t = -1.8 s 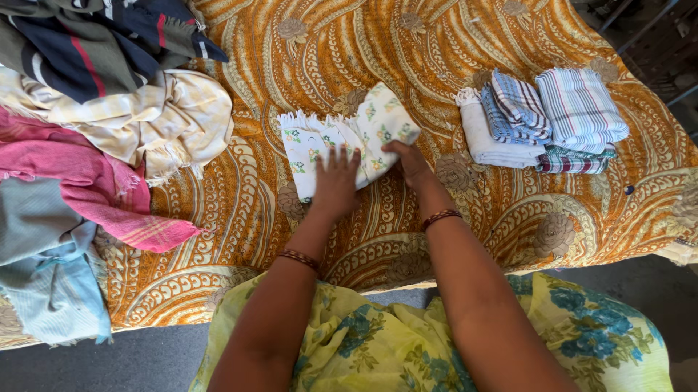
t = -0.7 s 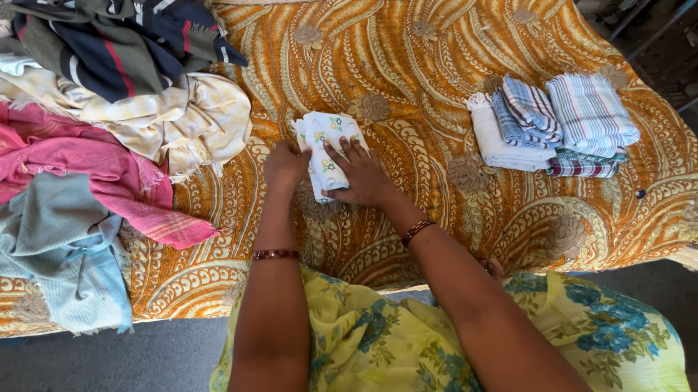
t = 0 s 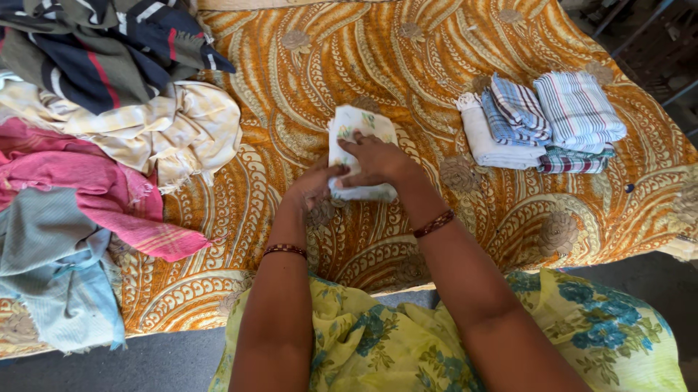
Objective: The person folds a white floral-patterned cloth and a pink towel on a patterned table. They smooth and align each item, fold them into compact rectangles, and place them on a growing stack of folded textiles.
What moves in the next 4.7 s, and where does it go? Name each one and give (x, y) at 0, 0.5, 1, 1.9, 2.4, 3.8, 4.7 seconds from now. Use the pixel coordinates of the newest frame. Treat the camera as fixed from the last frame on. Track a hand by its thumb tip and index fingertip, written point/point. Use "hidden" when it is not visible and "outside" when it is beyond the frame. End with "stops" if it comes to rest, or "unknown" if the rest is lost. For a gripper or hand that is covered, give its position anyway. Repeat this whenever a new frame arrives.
white floral-patterned cloth: (363, 150) (361, 167) (359, 166) (356, 167) (356, 167) (357, 167) (364, 159)
left hand: (347, 169)/(331, 152) (348, 183)/(337, 177) (366, 166)/(353, 137) (359, 165)/(345, 148) (346, 167)/(330, 145) (350, 164)/(317, 148) (325, 156)/(329, 170)
right hand: (343, 184)/(348, 138) (336, 168)/(342, 144) (336, 186)/(343, 146) (355, 168)/(355, 146) (356, 162)/(362, 141) (375, 156)/(390, 139) (343, 193)/(336, 145)

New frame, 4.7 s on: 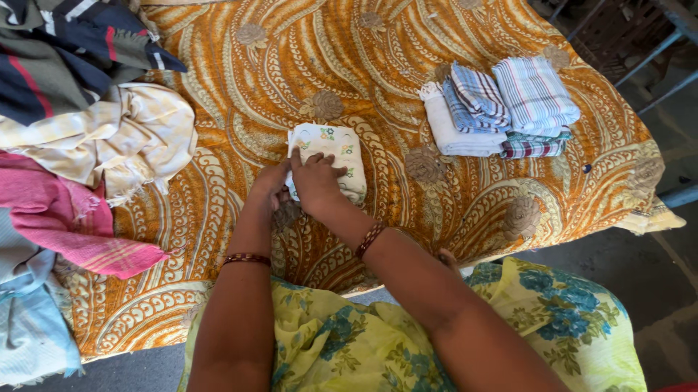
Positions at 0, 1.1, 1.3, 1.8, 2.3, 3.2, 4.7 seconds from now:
white floral-patterned cloth: (328, 159) (484, 89) (483, 89) (486, 88) (493, 89) stops
pink fringed towel: (49, 209) (49, 209) (49, 209) (49, 209) (49, 209) (49, 209) outside
left hand: (289, 158)/(295, 172) (287, 148)/(299, 154) (289, 148)/(299, 154) (292, 149)/(298, 154) (296, 156)/(294, 159) (189, 170)/(142, 166) (81, 213)/(64, 237)
right hand: (309, 195)/(298, 147) (479, 130)/(471, 88) (480, 130)/(472, 81) (452, 123)/(459, 66) (363, 220)/(335, 170) (350, 200)/(347, 169) (338, 179)/(339, 167)

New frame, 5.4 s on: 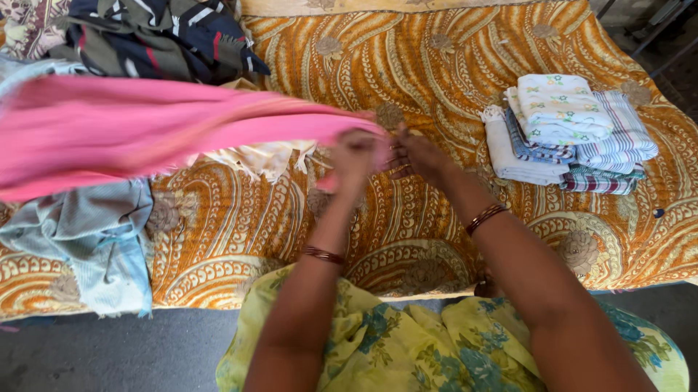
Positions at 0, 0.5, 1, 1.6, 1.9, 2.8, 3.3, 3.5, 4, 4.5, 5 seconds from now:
pink fringed towel: (164, 128) (206, 152) (255, 156) (276, 154) (275, 155) (309, 145) (292, 149) (293, 148) (343, 124) (306, 161) (321, 158)
left hand: (376, 141)/(374, 138) (399, 192)/(398, 186) (349, 162)/(343, 155) (369, 160)/(367, 155) (378, 152)/(376, 149) (246, 134)/(250, 121) (183, 153)/(181, 145) (167, 147)/(175, 140) (185, 142)/(154, 145) (188, 144)/(156, 135) (291, 129)/(249, 100)
right hand: (402, 126)/(386, 150) (452, 135)/(447, 133) (491, 154)/(494, 149) (406, 163)/(413, 148) (393, 168)/(399, 143) (487, 128)/(488, 123) (490, 154)/(488, 151) (491, 152)/(490, 151) (567, 63)/(554, 74) (499, 157)/(499, 151) (474, 166)/(479, 171)

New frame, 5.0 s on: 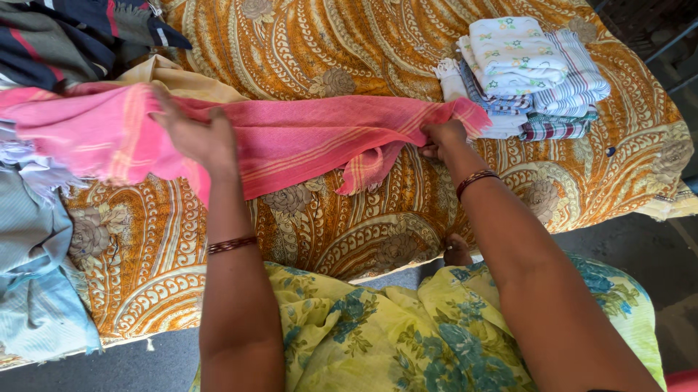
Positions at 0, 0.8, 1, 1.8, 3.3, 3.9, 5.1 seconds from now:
pink fringed towel: (251, 142) (273, 132) (259, 131) (256, 138) (242, 157) (244, 159) (233, 146)
left hand: (210, 112)/(147, 83) (260, 97)/(214, 59) (217, 80)/(187, 61) (312, 179)/(323, 168) (251, 132)/(250, 125) (247, 136)/(253, 126) (316, 120)/(327, 105)
right hand: (421, 126)/(427, 131) (424, 120)/(424, 123) (432, 107)/(431, 110) (439, 68)/(439, 70) (300, 176)/(303, 146) (278, 182)/(289, 159) (328, 99)/(323, 108)

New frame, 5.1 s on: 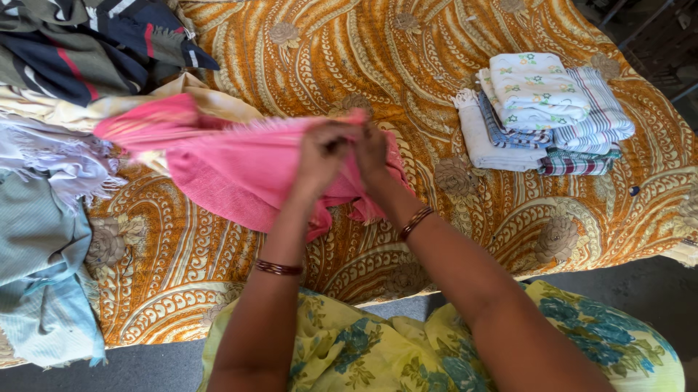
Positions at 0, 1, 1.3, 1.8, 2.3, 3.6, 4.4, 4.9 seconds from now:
pink fringed towel: (262, 163) (275, 171) (274, 172) (275, 172) (276, 171) (322, 152) (336, 148) (337, 152)
left hand: (345, 144)/(357, 130) (320, 132)/(312, 104) (321, 132)/(313, 108) (314, 126)/(301, 101) (317, 126)/(307, 101) (238, 133)/(242, 122) (229, 183)/(225, 164) (249, 192)/(237, 164)
right hand: (355, 122)/(350, 130) (330, 116)/(334, 117) (331, 121)/(333, 118) (325, 120)/(325, 126) (332, 117)/(325, 118) (452, 50)/(451, 47) (504, 80)/(506, 83) (498, 85)/(503, 83)

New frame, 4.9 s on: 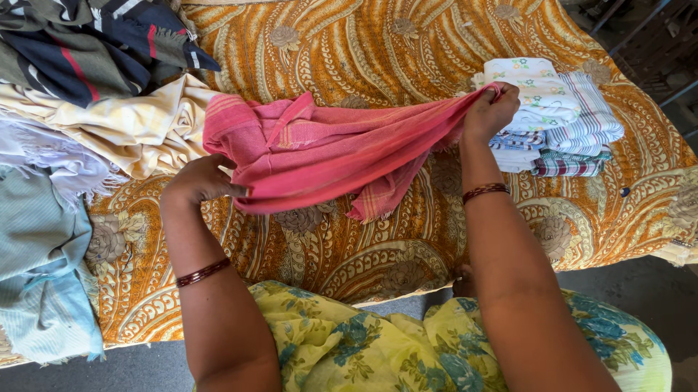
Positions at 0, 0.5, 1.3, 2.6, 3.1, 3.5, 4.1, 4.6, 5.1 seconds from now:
pink fringed towel: (333, 155) (323, 151) (327, 143) (262, 161) (283, 170) (256, 155) (248, 161) (249, 164) (240, 157)
left hand: (245, 195)/(232, 166) (374, 187)/(369, 168) (245, 137)/(256, 127) (154, 106)/(133, 98) (269, 109)/(275, 113) (124, 103)/(106, 79) (106, 121)/(95, 104) (102, 123)/(92, 110) (92, 122)/(88, 109)
right hand: (494, 90)/(498, 87) (495, 88)/(499, 86) (415, 69)/(422, 71) (314, 159)/(317, 156) (309, 178)/(289, 164) (353, 170)/(350, 156) (355, 196)/(359, 186) (333, 235)/(337, 213) (322, 189)/(349, 187)

